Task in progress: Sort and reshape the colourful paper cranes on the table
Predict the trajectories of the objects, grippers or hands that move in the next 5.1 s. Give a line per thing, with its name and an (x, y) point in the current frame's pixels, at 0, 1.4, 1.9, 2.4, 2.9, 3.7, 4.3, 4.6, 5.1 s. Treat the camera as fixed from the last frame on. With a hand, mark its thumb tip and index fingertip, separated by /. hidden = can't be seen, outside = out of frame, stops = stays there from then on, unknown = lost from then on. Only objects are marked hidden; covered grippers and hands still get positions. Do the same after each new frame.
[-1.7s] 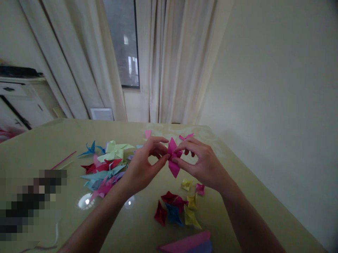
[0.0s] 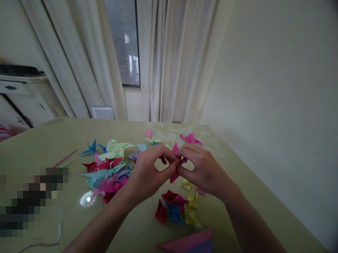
magenta paper crane: hidden (150, 170) (154, 164) (165, 156) (167, 150) (171, 152) (190, 156) (193, 162) (192, 171)
small red origami piece: hidden hidden hidden hidden hidden hidden (138, 169) (138, 169) (149, 164)
left hand: (177, 161)/(175, 163) (150, 164)/(153, 160) (157, 166)/(157, 164) (163, 150)/(167, 147) (167, 151)/(170, 148) (165, 146)/(164, 145) (137, 162)/(139, 163) (135, 167)/(139, 168) (146, 160)/(148, 164)
right hand: (177, 164)/(174, 162) (177, 157)/(178, 158) (179, 160)/(180, 157) (169, 153)/(167, 145) (167, 158)/(163, 146) (165, 158)/(169, 141) (192, 155)/(186, 150) (196, 159)/(189, 156) (182, 155)/(182, 150)

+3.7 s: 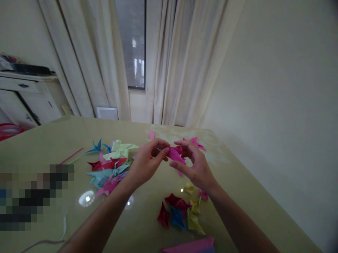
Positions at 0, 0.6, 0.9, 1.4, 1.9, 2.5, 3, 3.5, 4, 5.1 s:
magenta paper crane: (177, 155) (193, 160) (196, 166) (195, 175) stops
small red origami piece: hidden (141, 170) (141, 171) (153, 166) (178, 176) (214, 209) (211, 215) (211, 216) (214, 218) (214, 218)
small teal origami piece: hidden hidden hidden hidden hidden (141, 176) (143, 180) (141, 177) (148, 175) (174, 187)
left hand: (171, 149)/(170, 148) (140, 163)/(142, 164) (138, 168)/(142, 169) (150, 162)/(151, 166) (177, 175)/(177, 182) (135, 182)/(140, 174) (134, 184)/(138, 183) (135, 183)/(136, 181) (143, 180)/(143, 183) (136, 175)/(139, 173)
right hand: (170, 160)/(175, 144) (195, 159)/(189, 153) (199, 163)/(192, 160) (185, 159)/(186, 154) (180, 177)/(181, 180) (223, 221)/(221, 218) (216, 221)/(217, 216) (218, 221)/(217, 217) (202, 212)/(199, 204) (178, 182)/(175, 181)

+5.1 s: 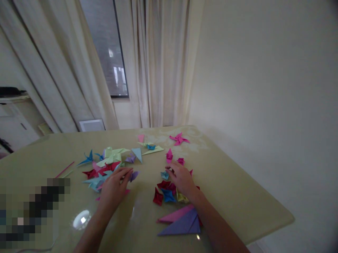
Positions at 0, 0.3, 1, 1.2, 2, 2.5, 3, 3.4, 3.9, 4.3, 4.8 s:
small lavender paper crane: (134, 176) (148, 181) (193, 153) (194, 158) stops
light blue paper crane: (119, 167) (119, 167) (120, 171) (122, 173) (154, 182) (170, 164) (206, 150) (206, 157) (206, 159) stops
lavender paper crane: (130, 160) (130, 160) (130, 160) (130, 160) (130, 160) (130, 160) (130, 160) (135, 160) (148, 156) (160, 162) (163, 166)
left hand: (130, 172)/(133, 171) (143, 174)/(146, 172) (122, 178)/(118, 170) (119, 177)/(120, 174) (150, 180)/(151, 179) (136, 173)/(139, 169) (124, 172)/(126, 167) (134, 163)/(133, 157) (146, 170)/(149, 158) (159, 181)/(163, 166) (166, 186)/(169, 169)
right hand: (166, 170)/(164, 170) (158, 174)/(156, 169) (194, 155)/(193, 154) (195, 159)/(193, 158) (160, 181)/(159, 176) (175, 165)/(175, 166) (207, 151)/(206, 151) (208, 156)/(207, 156) (199, 154)/(197, 150) (164, 177)/(166, 163) (167, 172)/(167, 168)

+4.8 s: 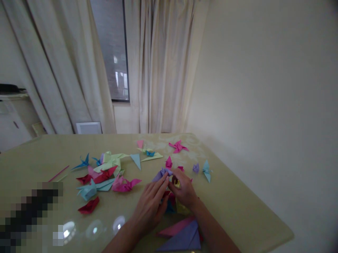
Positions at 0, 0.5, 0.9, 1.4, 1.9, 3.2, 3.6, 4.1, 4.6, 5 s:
lavender paper crane: (163, 174) (169, 174) (187, 162) (186, 165) stops
magenta paper crane: (130, 185) (130, 185) (135, 184) (142, 181) (155, 187) (173, 170) stops
light pink paper crane: (119, 184) (119, 184) (119, 184) (119, 184) (119, 184) (126, 180) (154, 182) (160, 180) (169, 171) (168, 172)
light blue paper plane: (105, 185) (105, 185) (105, 185) (105, 185) (105, 185) (105, 185) (105, 185) (105, 185) (113, 184) (124, 177)
left hand: (165, 195)/(170, 177) (157, 187)/(162, 172) (134, 181)/(133, 173) (141, 181)/(145, 167) (157, 187)/(156, 173) (127, 179)/(126, 179) (151, 178)/(150, 177) (142, 173)/(144, 172) (119, 182)/(120, 177) (128, 176)/(128, 176)
right hand: (166, 180)/(167, 176) (174, 172)/(172, 172) (191, 163)/(188, 162) (191, 163)/(190, 163) (160, 186)/(158, 180) (177, 171)/(175, 172) (165, 178)/(164, 174) (162, 182)/(161, 182) (171, 172)/(168, 170) (173, 171)/(170, 170)

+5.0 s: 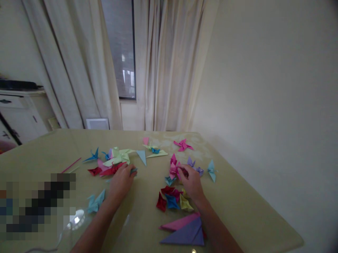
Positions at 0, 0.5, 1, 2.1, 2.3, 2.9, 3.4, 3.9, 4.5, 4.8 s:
light blue paper plane: (132, 171) (173, 175) (187, 218) (185, 229) stops
light blue paper crane: (96, 202) (96, 202) hidden (140, 173) (154, 187) (162, 188) (158, 185) (216, 158) (225, 173) (225, 173)
red paper crane: (101, 196) (101, 196) (107, 215) (149, 171) (149, 171) (149, 171) (149, 171) (149, 173) (152, 174) (159, 181)
left hand: (134, 171)/(135, 171) (164, 196)/(172, 192) (122, 186)/(120, 175) (147, 176)/(141, 161) (158, 188)/(153, 171) (157, 186)/(159, 177) (154, 179)/(155, 178) (147, 179)/(151, 170) (154, 177)/(154, 169) (160, 184)/(161, 173)
right hand: (178, 169)/(175, 167) (172, 174)/(169, 177) (188, 212)/(190, 217) (158, 180)/(158, 177) (160, 181)/(156, 175) (156, 184)/(155, 181) (156, 183)/(158, 178) (217, 157)/(214, 159) (204, 159)/(203, 159) (162, 181)/(160, 181)

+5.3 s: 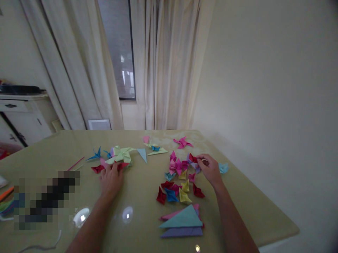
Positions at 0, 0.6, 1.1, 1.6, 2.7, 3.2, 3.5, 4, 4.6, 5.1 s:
red paper crane: (194, 159) (201, 175) (206, 187) stops
red paper crane: (121, 166) (137, 164) (163, 180) (199, 154) hidden (193, 161) stops
pale green paper pinwheel: (121, 155) (121, 155) (121, 155) (122, 155) (150, 154) (173, 138) (176, 144) (180, 144) stops
light blue folded paper triangle: (143, 154) (143, 154) (143, 154) (143, 154) (143, 154) (143, 154) (143, 154) (146, 160) (150, 164) (197, 217)
left hand: (120, 168)/(119, 164) (141, 166)/(134, 155) (159, 184)/(160, 173) (136, 166)/(134, 159) (145, 174)/(151, 166) (149, 173)/(152, 163) (150, 173)/(152, 165) (149, 175)/(151, 172) (154, 171)/(157, 165) (189, 225)/(191, 209)
right hand: (198, 159)/(196, 159) (204, 171)/(204, 175) (171, 180)/(170, 174) (201, 155)/(199, 156) (189, 155)/(186, 157) (176, 136)/(176, 138) (176, 137)/(177, 136) (148, 168)/(146, 158) (153, 164)/(154, 159) (203, 209)/(208, 202)

